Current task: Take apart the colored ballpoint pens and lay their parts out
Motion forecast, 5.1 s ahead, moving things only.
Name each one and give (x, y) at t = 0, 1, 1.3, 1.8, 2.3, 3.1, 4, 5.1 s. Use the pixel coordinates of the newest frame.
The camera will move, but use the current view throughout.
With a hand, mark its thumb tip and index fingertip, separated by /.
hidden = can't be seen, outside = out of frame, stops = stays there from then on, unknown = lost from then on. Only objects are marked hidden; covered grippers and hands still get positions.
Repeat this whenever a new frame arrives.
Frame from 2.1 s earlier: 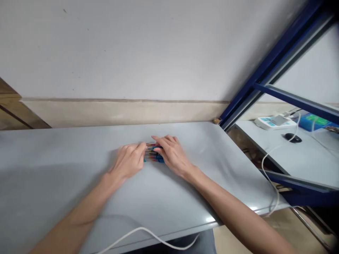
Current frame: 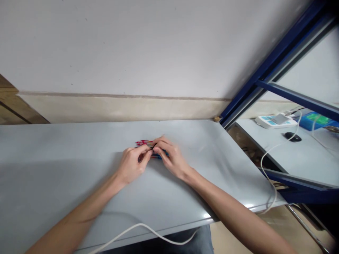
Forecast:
clear pen barrel with pink clip: (142, 157) (143, 183) stops
blue pen grip: (158, 150) (168, 155) (164, 166) (162, 158) (168, 177) stops
clear pen barrel with blue clip: hidden (145, 159) (145, 159) (145, 159) (144, 157) (145, 157) (146, 152) (147, 153)
left hand: (153, 151)/(153, 156) (149, 165)/(147, 165) (146, 168)/(145, 170) (150, 163)/(143, 165) (151, 152)/(150, 157) (152, 156)/(153, 155) (138, 158)/(145, 157) (139, 158)/(145, 157)
right hand: (156, 147)/(153, 154) (156, 165)/(156, 163) (152, 181)/(158, 178) (164, 161)/(168, 166) (162, 161)/(167, 163) (161, 151)/(160, 152) (160, 148)/(156, 152) (158, 149)/(155, 154)

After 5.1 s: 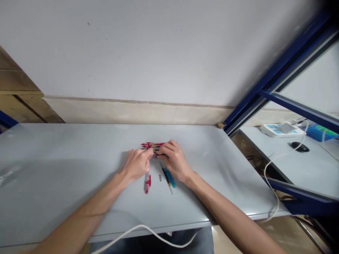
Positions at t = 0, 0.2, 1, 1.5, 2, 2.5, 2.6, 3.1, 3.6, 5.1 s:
clear pen barrel with blue clip: (151, 155) (151, 152) (146, 147) (147, 148) (148, 147) (147, 147) (148, 147) (149, 148) (152, 151) (139, 183)
blue pen grip: (162, 154) (162, 152) (174, 149) (167, 158) (164, 167) (165, 163) (172, 157) (176, 173) (172, 174) (172, 174)
red ink refill: hidden hidden (155, 142) (156, 143) (156, 143) (156, 142) (157, 143) (158, 144) (161, 149) (164, 179)
small metal spring: hidden hidden hidden (155, 157) (154, 173) (153, 179) stops
left hand: (144, 159)/(149, 160) (149, 154)/(150, 158) (148, 145)/(149, 152) (149, 148)/(149, 154) (149, 147)/(149, 153) (150, 147)/(150, 154) (150, 147)/(150, 154) (151, 148)/(151, 155) (156, 152)/(156, 158) (152, 160)/(144, 164)
right hand: (162, 152)/(159, 157) (169, 153)/(161, 156) (167, 145)/(168, 152) (158, 156)/(161, 163) (152, 172)/(154, 175) (155, 166)/(156, 169) (164, 156)/(167, 164) (170, 163)/(173, 168) (167, 142)/(162, 146) (162, 156)/(162, 154)

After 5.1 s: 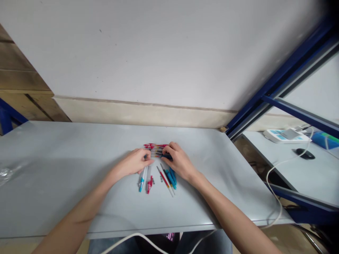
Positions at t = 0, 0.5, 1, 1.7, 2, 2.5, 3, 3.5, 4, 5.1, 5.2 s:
clear pen barrel with blue clip: (154, 156) (156, 154) (153, 153) (153, 154) (154, 152) (145, 146) (146, 146) (146, 147) (146, 147) (148, 147) (145, 149)
blue pen grip: (166, 156) (169, 154) (164, 151) (162, 153) (165, 151) (180, 144) (165, 165) (165, 170) (179, 157) (178, 173) (178, 173)
red ink refill: hidden hidden hidden hidden hidden (154, 143) (155, 142) (156, 143) (156, 144) (169, 159) (166, 170)
small metal spring: hidden hidden hidden hidden hidden hidden (155, 170) (156, 176) (157, 179) stops
left hand: (153, 161)/(146, 164) (158, 155)/(161, 152) (147, 156)/(152, 159) (146, 157)/(151, 160) (157, 153)/(153, 156) (145, 147)/(147, 152) (146, 147)/(147, 151) (146, 148)/(147, 153) (147, 148)/(147, 153) (151, 149)/(150, 149) (148, 147)/(146, 148)
right hand: (164, 157)/(164, 155) (162, 152)/(163, 153) (161, 154)/(161, 151) (162, 153)/(159, 156) (170, 152)/(160, 152) (176, 142)/(173, 146) (154, 169)/(154, 169) (156, 175)/(154, 181) (179, 158)/(181, 164) (170, 145)/(174, 155) (162, 156)/(169, 164)

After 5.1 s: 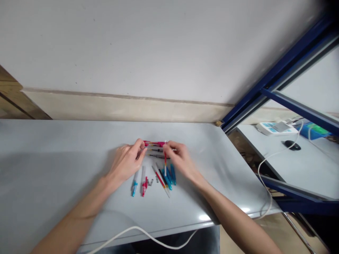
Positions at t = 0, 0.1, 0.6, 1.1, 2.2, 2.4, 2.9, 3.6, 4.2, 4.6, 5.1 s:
clear pen barrel with blue clip: (142, 147) (139, 150) (133, 164) (129, 186) stops
red ink refill: (165, 161) (162, 172) (164, 182) stops
clear pen barrel with gray clip: (152, 155) (152, 155) (152, 155) (152, 155) (149, 149) (151, 149) (151, 151) (139, 143) (139, 145) (140, 146) (144, 148)
gray pen grip: hidden hidden hidden (163, 156) (165, 147) (163, 150) (161, 151) (167, 162) (163, 171) (172, 156) (182, 172)
black ink refill: hidden hidden hidden hidden hidden hidden hidden (153, 137) (153, 140) (153, 141) (159, 146)
small metal spring: hidden hidden hidden hidden hidden hidden hidden (155, 159) (151, 175) stops
left hand: (145, 148)/(144, 149) (142, 146)/(140, 147) (139, 145)/(137, 147) (140, 156)/(137, 158) (145, 151)/(151, 153) (149, 152)/(151, 157) (151, 153)/(150, 154) (140, 144)/(141, 150) (140, 146)/(141, 150) (141, 146)/(143, 150) (146, 150)/(146, 157)
right hand: (166, 145)/(170, 155) (157, 156)/(165, 164) (160, 170)/(166, 174) (159, 156)/(161, 156) (159, 154)/(155, 145) (160, 152)/(155, 152) (167, 150)/(158, 152) (156, 158)/(161, 165) (155, 174)/(152, 181) (164, 156)/(163, 162) (177, 162)/(178, 165)

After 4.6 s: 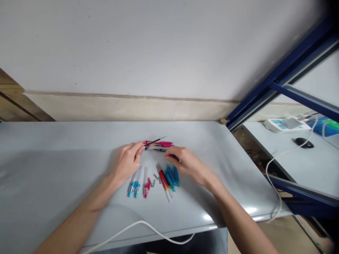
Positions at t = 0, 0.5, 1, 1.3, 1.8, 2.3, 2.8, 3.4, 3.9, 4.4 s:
clear pen barrel with gray clip: (141, 147) (146, 150) (149, 155) (142, 149) (139, 149) (133, 152) (135, 154) (129, 175) (128, 184) (128, 188)
gray pen grip: (174, 157) (185, 173) (182, 176) stops
black ink refill: (155, 141) (160, 146) (161, 150) (171, 159) (161, 165) (152, 186) (152, 187) (157, 171) (161, 184) (159, 181)
left hand: (143, 147)/(145, 151) (148, 151)/(148, 158) (153, 157)/(153, 163) (147, 151)/(146, 152) (144, 147)/(143, 150) (137, 152)/(135, 155) (137, 151)/(136, 155) (138, 155)/(133, 157) (143, 164)/(136, 162) (144, 152)/(139, 157)
right hand: (166, 157)/(166, 163) (180, 163)/(181, 166) (169, 142)/(165, 146) (170, 142)/(172, 149) (157, 165)/(166, 169) (157, 167)/(160, 169) (158, 169)/(153, 175) (164, 162)/(159, 163) (155, 173)/(154, 175) (167, 151)/(166, 151)

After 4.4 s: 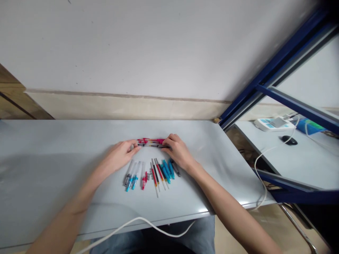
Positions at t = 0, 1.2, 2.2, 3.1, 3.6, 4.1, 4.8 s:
gray pen grip: (163, 146) (159, 148) (158, 144) (157, 163) (169, 149) (179, 160) (178, 167)
left hand: (141, 147)/(136, 153) (142, 151)/(146, 155) (146, 147)/(148, 151) (139, 144)/(142, 147) (139, 144)/(141, 148) (140, 144)/(143, 147) (145, 146)/(147, 149)
right hand: (164, 147)/(163, 147) (156, 149)/(151, 148) (162, 145)/(159, 148) (151, 163)/(146, 168) (160, 149)/(158, 153) (175, 156)/(176, 159) (166, 146)/(164, 145)

